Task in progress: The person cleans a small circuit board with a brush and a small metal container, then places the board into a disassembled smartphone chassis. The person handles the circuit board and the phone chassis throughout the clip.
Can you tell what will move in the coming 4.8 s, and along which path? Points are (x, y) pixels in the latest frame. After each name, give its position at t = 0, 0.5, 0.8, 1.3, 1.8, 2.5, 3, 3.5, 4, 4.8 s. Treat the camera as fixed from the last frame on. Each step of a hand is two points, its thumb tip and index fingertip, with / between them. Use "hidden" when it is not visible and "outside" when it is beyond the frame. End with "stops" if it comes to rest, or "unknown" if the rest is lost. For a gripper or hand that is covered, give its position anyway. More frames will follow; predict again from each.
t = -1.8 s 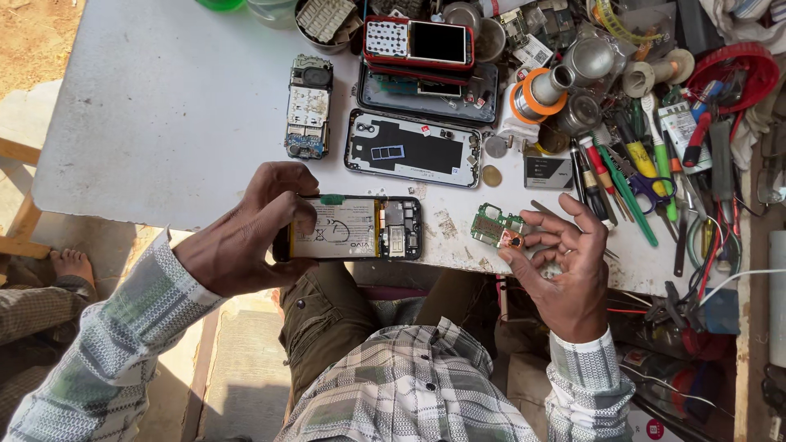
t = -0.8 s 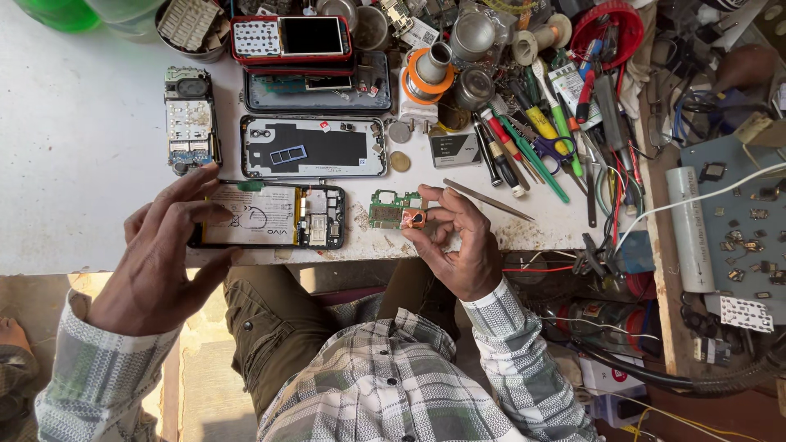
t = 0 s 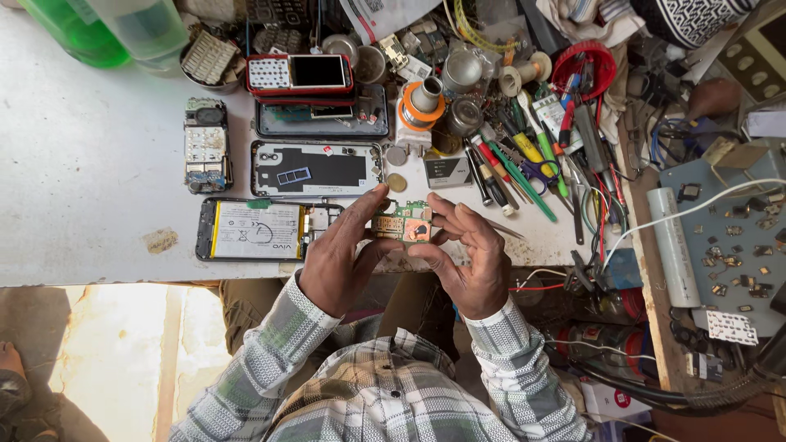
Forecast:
small green circuit board: (400, 223) (398, 208) (396, 203) (394, 202) (393, 206) (397, 206) (408, 213) (410, 208) (427, 192) (419, 188)
left hand: (394, 246)/(379, 185) (399, 234)/(371, 186) (402, 228)/(375, 185) (399, 225)/(375, 187) (399, 226)/(374, 188) (398, 230)/(374, 182) (389, 233)/(397, 196) (398, 235)/(385, 218) (409, 232)/(381, 174) (413, 214)/(393, 158)
right hand: (416, 250)/(458, 203) (419, 229)/(449, 194) (420, 216)/(447, 183) (410, 218)/(422, 199) (414, 215)/(419, 204) (463, 226)/(472, 221) (449, 221)/(456, 210) (439, 210)/(441, 197) (458, 214)/(454, 206) (447, 206)/(444, 199)

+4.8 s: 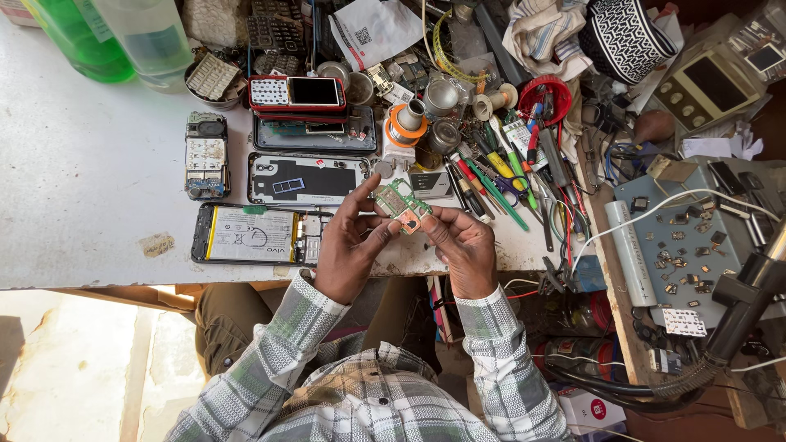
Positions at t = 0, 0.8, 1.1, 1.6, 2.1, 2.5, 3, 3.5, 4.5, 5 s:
small green circuit board: (402, 205) (389, 203) (385, 207) stops
small metal cup-shaped loupe: (411, 114) (441, 146) (430, 180) (414, 231) (415, 227) (418, 226) (417, 228) (414, 228) (417, 234) (414, 236)
left hand: (397, 228)/(378, 177) (390, 222)/(365, 184) (389, 228)/(351, 168) (391, 229)/(369, 182) (393, 228)/(371, 184) (396, 229)/(372, 186) (397, 228)/(377, 191) stops
right hand: (429, 222)/(425, 216) (432, 159)/(446, 130) outside/(499, 437) (397, 245)/(422, 215) (399, 241)/(423, 207) (402, 240)/(428, 207) (401, 244)/(426, 210) (398, 244)/(421, 210) (401, 249)/(426, 216) (399, 251)/(422, 220)

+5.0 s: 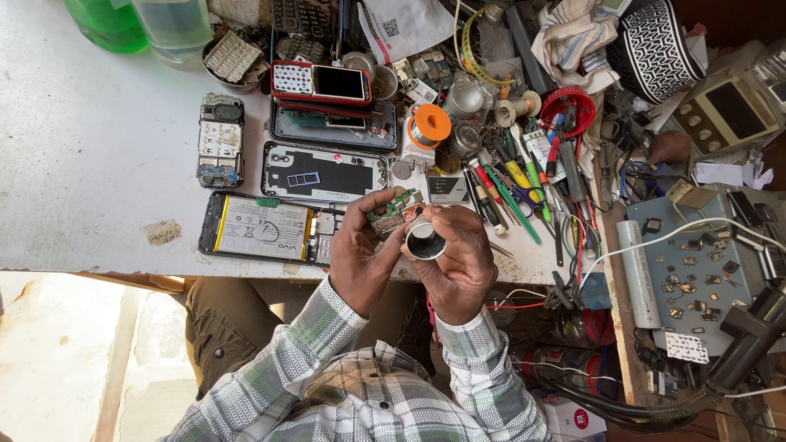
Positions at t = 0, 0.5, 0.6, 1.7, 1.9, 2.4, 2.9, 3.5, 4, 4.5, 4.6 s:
small green circuit board: (395, 211) (396, 211) (397, 211) (396, 206) (397, 208) (403, 220) (405, 220) (407, 218) stops
metal tweezers: (496, 248) (496, 248) (496, 248) (471, 234) (474, 237) (505, 249) (485, 249) (478, 255) (478, 258) (486, 254) (487, 253)
left hand: (408, 231)/(391, 193) (409, 229)/(394, 194) (409, 229)/(394, 194) (385, 212)/(382, 185) (384, 214)/(378, 189) (391, 216)/(379, 177) (394, 220)/(379, 173) (390, 213)/(388, 178) (391, 214)/(396, 182) (396, 218)/(399, 187) (397, 218)/(398, 187)
right hand: (406, 253)/(435, 224) (409, 253)/(439, 223) (409, 255)/(439, 223) (471, 245)/(473, 222) (484, 249)/(480, 229) (478, 247)/(489, 236) (451, 247)/(464, 237) (449, 250)/(460, 242) (450, 251)/(461, 244) (458, 245)/(472, 236) (458, 245)/(472, 236)

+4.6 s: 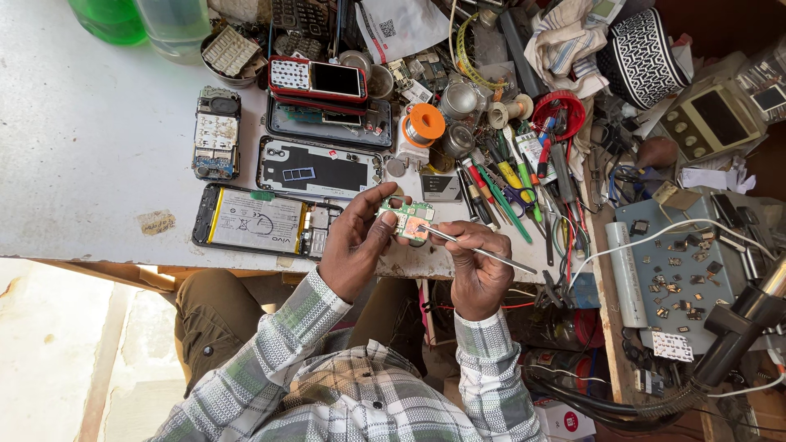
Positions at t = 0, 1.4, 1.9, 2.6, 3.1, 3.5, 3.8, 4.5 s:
metal tweezers: (479, 249) (484, 254) (502, 242) (475, 242) (471, 240) (474, 239) (476, 240) (455, 240)
left hand: (392, 217)/(393, 186) (400, 221)/(395, 198) (399, 223)/(389, 200) (395, 220)/(381, 204) stops
right hand: (451, 244)/(465, 236) (458, 240)/(475, 238) (486, 240)/(498, 229) (453, 232)/(470, 229) (450, 231)/(465, 230) (455, 229)/(469, 225) (455, 232)/(469, 224) (443, 234)/(457, 234)

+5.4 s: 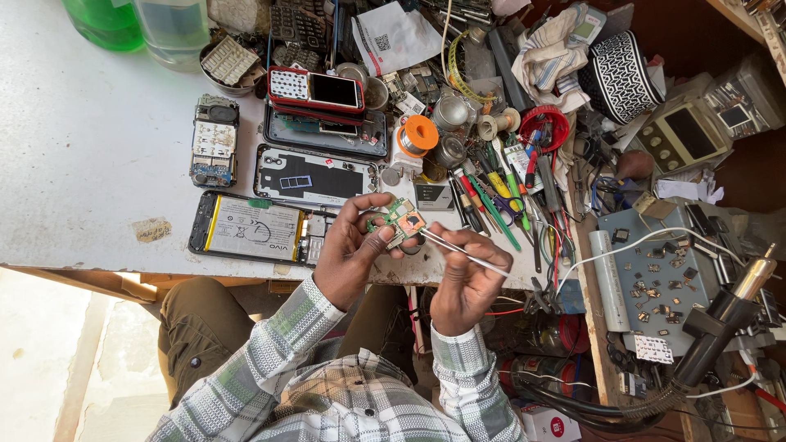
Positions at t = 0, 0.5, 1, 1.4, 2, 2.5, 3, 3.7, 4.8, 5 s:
small green circuit board: (397, 222) (392, 221) (395, 223) (398, 225) (410, 232) (408, 229) (399, 226) (396, 225) (311, 231) (209, 256)
small metal cup-shaped loupe: (410, 246) (410, 246) (410, 246) (410, 246) (410, 246) (410, 246) hidden hidden (437, 221) (430, 213)
metal tweezers: (464, 253) (441, 257) (474, 255) (468, 247) (463, 227) (470, 222) (467, 231) (475, 228) (471, 244) (470, 248)
left hand: (388, 230)/(388, 201) (392, 233)/(391, 208) (390, 232)/(389, 210) (390, 233)/(389, 212) (398, 249)/(400, 226) (398, 246)/(397, 227) (392, 235)/(390, 210) (391, 235)/(392, 200) (299, 247)/(296, 208) (205, 269)/(190, 229)
right hand: (458, 252)/(469, 241) (414, 238)/(420, 212) (434, 232)/(439, 227) (427, 227)/(423, 214) (426, 229)/(427, 221) (430, 229)/(427, 221) (424, 230)/(431, 209) (440, 232)/(453, 218) (432, 226)/(442, 212) (435, 220)/(444, 214)

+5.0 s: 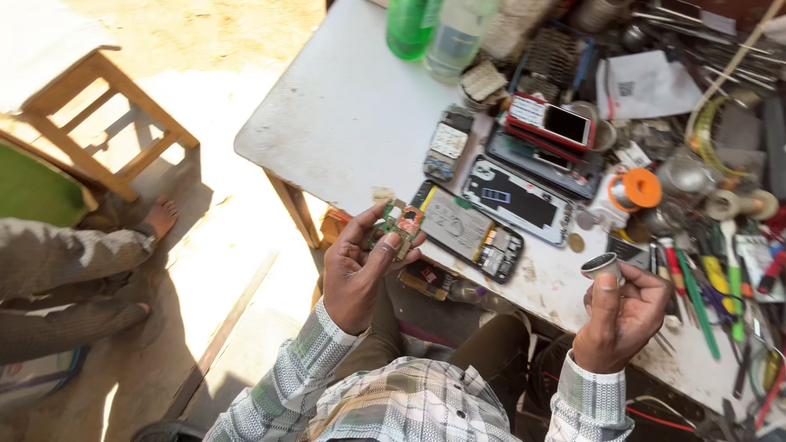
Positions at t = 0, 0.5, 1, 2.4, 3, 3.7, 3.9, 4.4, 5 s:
small green circuit board: (395, 228) (356, 230) (366, 254) (373, 255) (375, 268) (374, 278) (374, 282) stops
small metal cup-shaped loupe: (603, 269) (605, 269) (417, 264) (394, 261) (394, 273) (389, 279) (389, 283) (383, 290) (385, 292)
left hand: (392, 237)/(388, 203) (352, 235)/(347, 211) (360, 262)/(350, 229) (373, 267)/(365, 231) (374, 277)/(367, 247) (371, 287)/(363, 263) (371, 290)/(363, 270) stops
right hand: (607, 277)/(617, 275) (604, 274)/(615, 246) (400, 280)/(420, 239) (381, 279)/(393, 235) (382, 288)/(391, 248) (375, 294)/(381, 253) (375, 299)/(379, 258) (373, 302)/(373, 263) (376, 305)/(376, 266)

